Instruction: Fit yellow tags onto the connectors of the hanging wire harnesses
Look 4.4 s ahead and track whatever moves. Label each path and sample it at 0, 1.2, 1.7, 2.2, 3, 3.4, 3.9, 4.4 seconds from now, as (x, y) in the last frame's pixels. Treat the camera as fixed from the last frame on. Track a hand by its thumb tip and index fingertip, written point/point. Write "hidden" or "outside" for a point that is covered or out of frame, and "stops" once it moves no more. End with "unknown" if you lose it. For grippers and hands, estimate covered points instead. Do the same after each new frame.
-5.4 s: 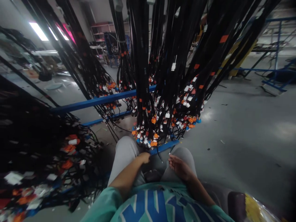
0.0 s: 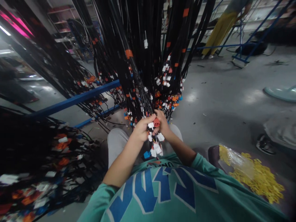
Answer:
black wire harness with coloured connectors: (144, 100) (151, 98) (148, 96) (142, 94) (141, 99) stops
left hand: (157, 112)/(161, 120) (156, 109)/(157, 113) (155, 111)/(157, 113) (157, 110)/(158, 115) (153, 122)/(155, 123) stops
right hand: (153, 117)/(153, 113) (229, 158)/(228, 161) unknown

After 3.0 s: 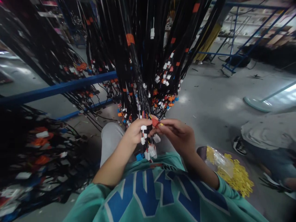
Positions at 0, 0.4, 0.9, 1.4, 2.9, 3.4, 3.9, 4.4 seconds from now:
left hand: (153, 121)/(155, 123) (154, 120)/(154, 124) (154, 119)/(153, 123) (154, 120)/(154, 123) (161, 116)/(155, 122) (149, 118)/(158, 122) (149, 126)/(158, 120) (149, 118)/(159, 119)
right hand: (160, 127)/(157, 125) (160, 127)/(161, 127) (162, 128)/(159, 126) (161, 126)/(158, 126) (159, 124)/(159, 123) (164, 117)/(165, 116) (161, 118)/(163, 117) (161, 130)/(156, 129)

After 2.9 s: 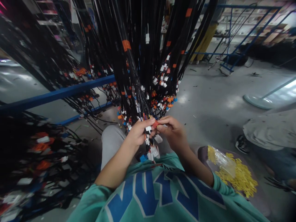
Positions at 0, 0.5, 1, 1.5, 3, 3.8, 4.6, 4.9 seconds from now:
black wire harness with coloured connectors: (141, 97) (141, 98) (140, 97) (140, 97) (139, 97) (138, 97) (156, 97) (160, 97)
left hand: (158, 118)/(153, 124) (147, 120)/(156, 124) (148, 127)/(157, 121) (147, 120)/(157, 120) (144, 119)/(151, 120) (162, 126)/(166, 129) (170, 123)/(169, 128) (168, 125)/(165, 124)
right hand: (157, 126)/(157, 125) (162, 118)/(163, 117) (160, 119)/(161, 118) (160, 132)/(155, 131) (154, 129)/(157, 133) (158, 126)/(149, 139) (214, 172)/(209, 169) (215, 162)/(215, 162)

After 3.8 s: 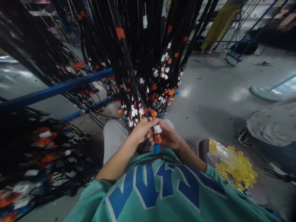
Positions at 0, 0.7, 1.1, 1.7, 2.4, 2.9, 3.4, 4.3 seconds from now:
black wire harness with coloured connectors: (136, 90) (155, 88) (159, 89) (152, 88) (134, 88) stops
small yellow tag: hidden hidden hidden hidden hidden (164, 124) (158, 121) hidden
left hand: (161, 119)/(165, 123) (169, 116)/(169, 121) (168, 119)/(165, 118) (166, 118)/(164, 116) (162, 115)/(163, 116) (158, 114)/(159, 118) (156, 115)/(157, 117) (158, 117)/(159, 119)
right hand: (157, 120)/(149, 133) (213, 164)/(209, 162) (216, 155)/(215, 155) unknown

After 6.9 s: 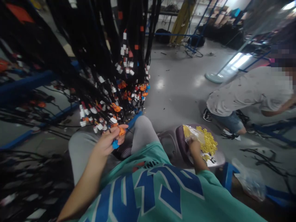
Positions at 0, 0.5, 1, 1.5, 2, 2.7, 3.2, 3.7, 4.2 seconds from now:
black wire harness with coloured connectors: (83, 96) (77, 92) (75, 94) (74, 96) (76, 96) (75, 96) (76, 97) (77, 97) (75, 98)
left hand: (121, 130)/(126, 127) (119, 129)/(125, 130) (118, 135)/(124, 129) (119, 136)/(122, 126) (121, 135)/(121, 126) (120, 136)/(121, 127) (122, 136)/(123, 127) (124, 136)/(124, 128) (123, 139)/(121, 133)
right hand: (190, 140)/(187, 142) (175, 142)/(174, 140) (137, 138)/(138, 137) (129, 140)/(130, 138) (131, 136)/(130, 135) (129, 138)/(128, 136) (130, 135)/(129, 137) (128, 135)/(130, 135) (125, 139)/(117, 132)

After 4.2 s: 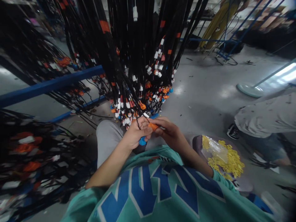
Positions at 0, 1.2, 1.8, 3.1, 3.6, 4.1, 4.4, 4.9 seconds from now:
black wire harness with coloured connectors: (123, 88) (124, 87) (122, 87) (138, 84) (128, 86) (121, 82) stops
left hand: (156, 129)/(150, 125) (154, 128)/(151, 124) (147, 120)/(151, 123) (153, 124)/(153, 124) (150, 122)/(151, 125) (149, 121)/(152, 126) (151, 123)/(152, 127) (152, 124)/(153, 127)
right hand: (155, 130)/(148, 123) (154, 129)/(149, 121) (162, 122)/(159, 118) (207, 146)/(207, 148) (211, 153)/(208, 153) (195, 144)/(194, 145) (173, 134)/(170, 133) (162, 132)/(162, 132)

